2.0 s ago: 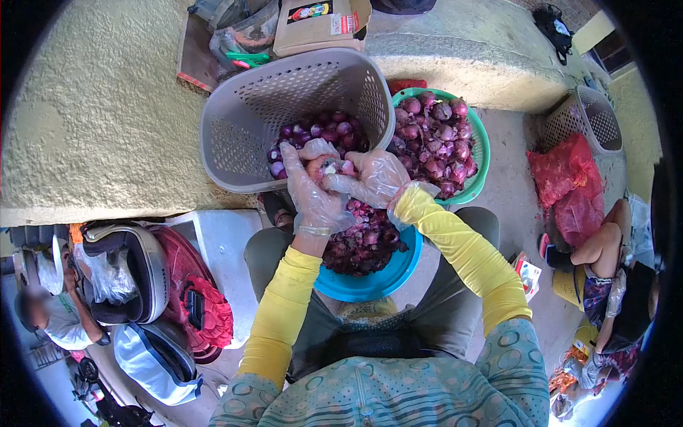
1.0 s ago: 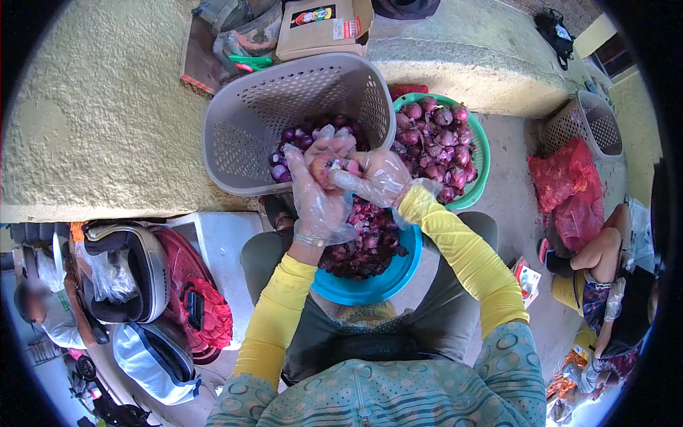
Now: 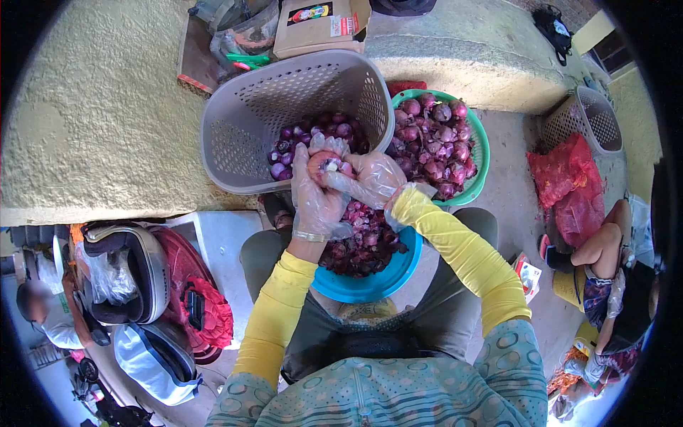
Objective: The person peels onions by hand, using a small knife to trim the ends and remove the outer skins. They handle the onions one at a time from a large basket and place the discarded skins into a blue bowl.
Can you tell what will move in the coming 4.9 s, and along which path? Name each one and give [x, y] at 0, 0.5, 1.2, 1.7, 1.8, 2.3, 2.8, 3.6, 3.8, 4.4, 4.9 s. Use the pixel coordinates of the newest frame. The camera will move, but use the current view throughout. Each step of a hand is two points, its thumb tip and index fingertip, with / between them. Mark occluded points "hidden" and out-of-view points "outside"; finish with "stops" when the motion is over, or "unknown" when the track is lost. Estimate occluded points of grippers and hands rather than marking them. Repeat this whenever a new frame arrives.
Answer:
red onion: [324, 167] [325, 168] [294, 164] [301, 163] [303, 164] [305, 160] [293, 153] [307, 157] [307, 155] [300, 151] [312, 153]
pink utility knife: [350, 170] [350, 170] [357, 186] [360, 188] [358, 174] [378, 166] [375, 135] [356, 113] [358, 115] [352, 123] [353, 149]
left hand: [297, 147]/[317, 145] [299, 142]/[323, 145] [269, 144]/[293, 144] [275, 145]/[299, 142] [275, 145]/[303, 142] [291, 144]/[304, 136] [271, 141]/[291, 135] [287, 140]/[305, 134] [284, 140]/[299, 132] [275, 138]/[300, 130] [286, 137]/[305, 126]
right hand: [323, 184]/[347, 175] [325, 181]/[342, 175] [354, 180]/[348, 190] [348, 205]/[363, 192] [348, 189]/[356, 182] [366, 141]/[355, 150] [375, 120]/[361, 120] [361, 113]/[346, 125] [362, 115]/[346, 124] [356, 127]/[338, 122] [329, 171]/[350, 157]

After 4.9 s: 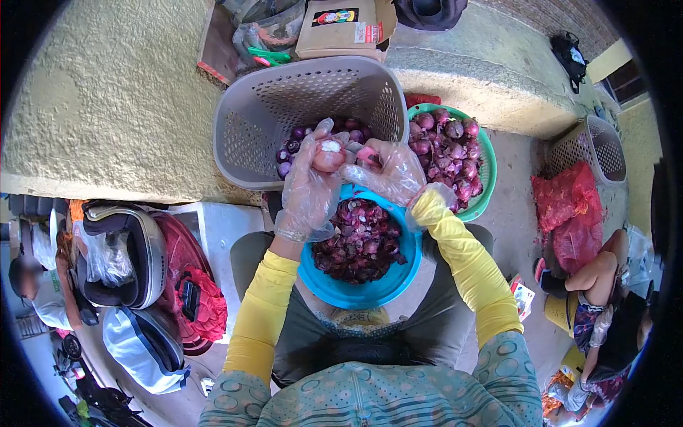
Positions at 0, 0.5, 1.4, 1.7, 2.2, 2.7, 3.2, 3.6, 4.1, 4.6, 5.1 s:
red onion: [329, 156] [332, 156] [332, 157] [333, 158] [337, 158] [325, 155] [335, 165] [338, 164] [339, 166] [343, 170] [344, 168]
pink utility knife: [368, 157] [365, 161] [361, 163] [362, 161] [365, 165] [353, 216] [367, 174] [380, 155] [390, 158] [373, 161] [371, 163]
left hand: [305, 137]/[324, 128] [314, 141]/[328, 127] [314, 140]/[331, 127] [315, 141]/[331, 129] [320, 144]/[335, 129] [302, 138]/[325, 130] [319, 145]/[331, 138] [323, 148]/[338, 137] [328, 148]/[343, 136] [334, 150]/[352, 136] [327, 145]/[352, 140]
right hand: [343, 175]/[364, 164] [341, 173]/[358, 168] [336, 172]/[354, 178] [339, 169]/[351, 172] [345, 166]/[348, 174] [341, 237]/[358, 218] [340, 208]/[358, 181] [350, 181]/[380, 164] [357, 188]/[380, 166] [352, 196]/[367, 164] [349, 185]/[359, 160]

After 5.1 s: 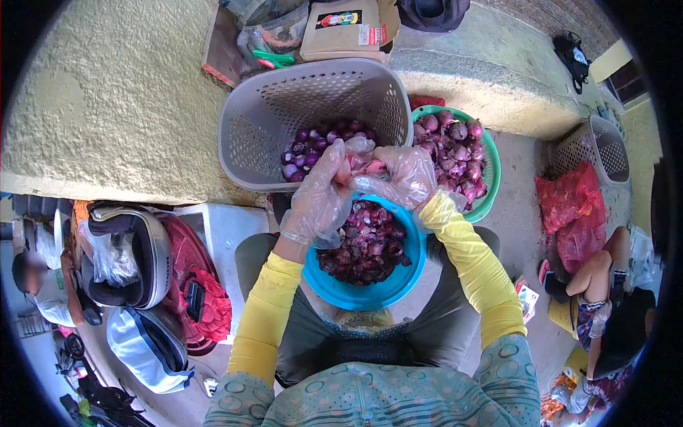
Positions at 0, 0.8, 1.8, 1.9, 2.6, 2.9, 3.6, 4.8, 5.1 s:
red onion: [349, 170] [327, 166] [326, 168] [326, 169] [327, 172] [328, 171] [345, 183] stops
pink utility knife: [376, 165] [363, 217] [368, 214] [366, 214] [366, 215] [363, 217] [373, 180] stops
left hand: [332, 147]/[357, 143] [311, 144]/[325, 139] [303, 144]/[332, 150] [304, 143]/[333, 151] [305, 142]/[332, 151] [305, 139]/[335, 151] [328, 148]/[361, 165] stops
right hand: [354, 187]/[363, 162] [354, 242]/[366, 216] [358, 240]/[376, 212] [360, 245]/[376, 213] [360, 250]/[376, 214] [355, 246]/[371, 218] [351, 207]/[369, 182] [351, 196]/[373, 192] [354, 197]/[376, 192]

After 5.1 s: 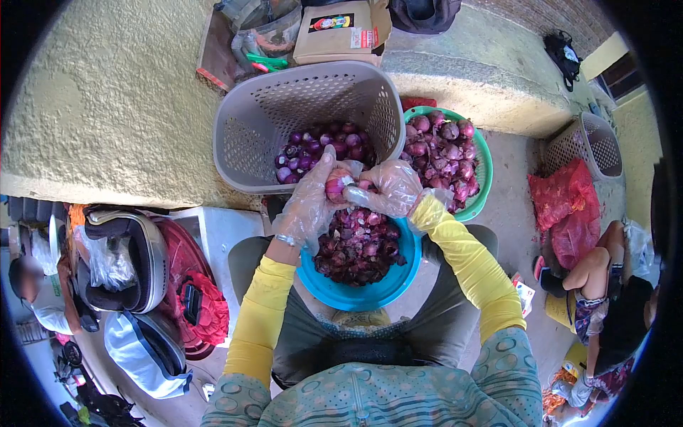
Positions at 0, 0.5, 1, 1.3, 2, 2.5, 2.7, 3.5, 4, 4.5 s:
red onion: [338, 186] [341, 179] [344, 178] [343, 176] [336, 172] [330, 169] [327, 169] [328, 173] [330, 176] [338, 178]
pink utility knife: [366, 185] [364, 198] [368, 175] [368, 174] [358, 208] [360, 220] [360, 214] [366, 192] [369, 198] [368, 177]
left hand: [325, 151]/[353, 166] [330, 159]/[350, 154] [330, 156]/[352, 155] [329, 157]/[350, 153] [322, 152]/[337, 150] [317, 151]/[331, 150] [315, 150]/[327, 150] [319, 147]/[334, 145] [322, 148]/[338, 152] [328, 151]/[350, 154]
right hand: [348, 196]/[370, 192] [347, 212]/[362, 198] [347, 196]/[368, 180] [347, 186]/[370, 182] [345, 226]/[361, 207] [351, 241]/[370, 222] [348, 238]/[368, 221] [351, 216]/[357, 191] [354, 219]/[373, 200] [347, 205]/[358, 175]

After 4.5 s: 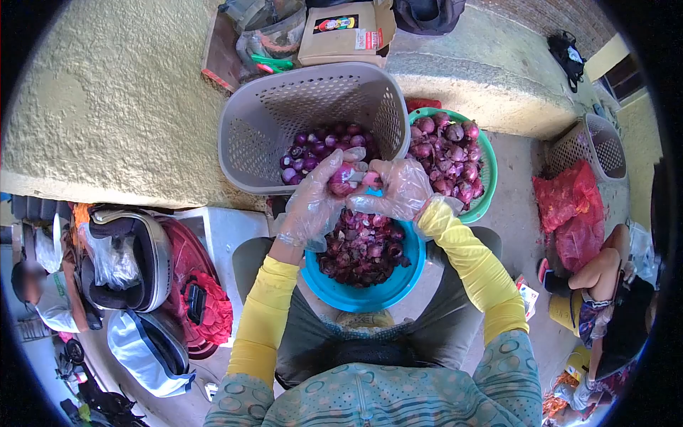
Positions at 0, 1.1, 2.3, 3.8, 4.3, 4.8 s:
pink utility knife: [372, 178] [369, 190] [368, 193] [371, 179] [378, 171] [378, 173]
right hand: [351, 207]/[363, 176] [352, 202]/[368, 194] [352, 204]/[367, 193] [355, 185]/[368, 189] [358, 183]/[382, 177] [357, 183]/[372, 180]

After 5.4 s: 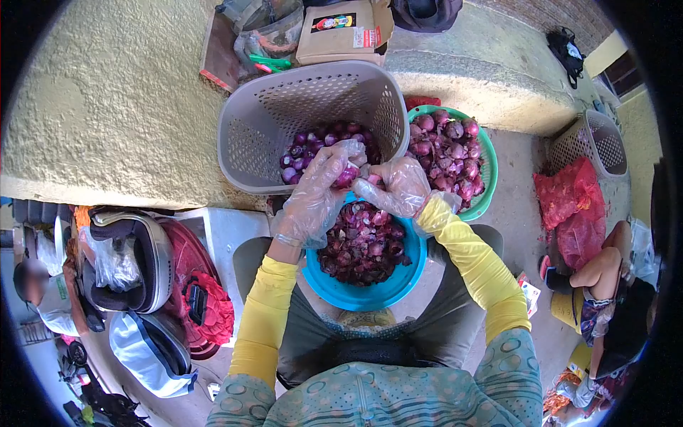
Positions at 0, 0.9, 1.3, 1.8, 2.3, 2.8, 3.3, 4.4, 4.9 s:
pink utility knife: [375, 179] [374, 172] [373, 176] [360, 205] [363, 218] [375, 174] [372, 176] [374, 184] [375, 174]
left hand: [339, 156]/[352, 146] [337, 156]/[355, 149] [339, 158]/[352, 149] [327, 151]/[338, 144] [316, 146]/[332, 140] [332, 149]/[354, 151] [340, 152]/[363, 155] stops
right hand: [355, 188]/[372, 189] [354, 195]/[373, 168] [352, 191]/[376, 177] [346, 222]/[365, 206] [360, 244]/[369, 218] [353, 199]/[361, 175] [352, 201]/[359, 168] [355, 201]/[374, 190] [353, 195]/[375, 181]

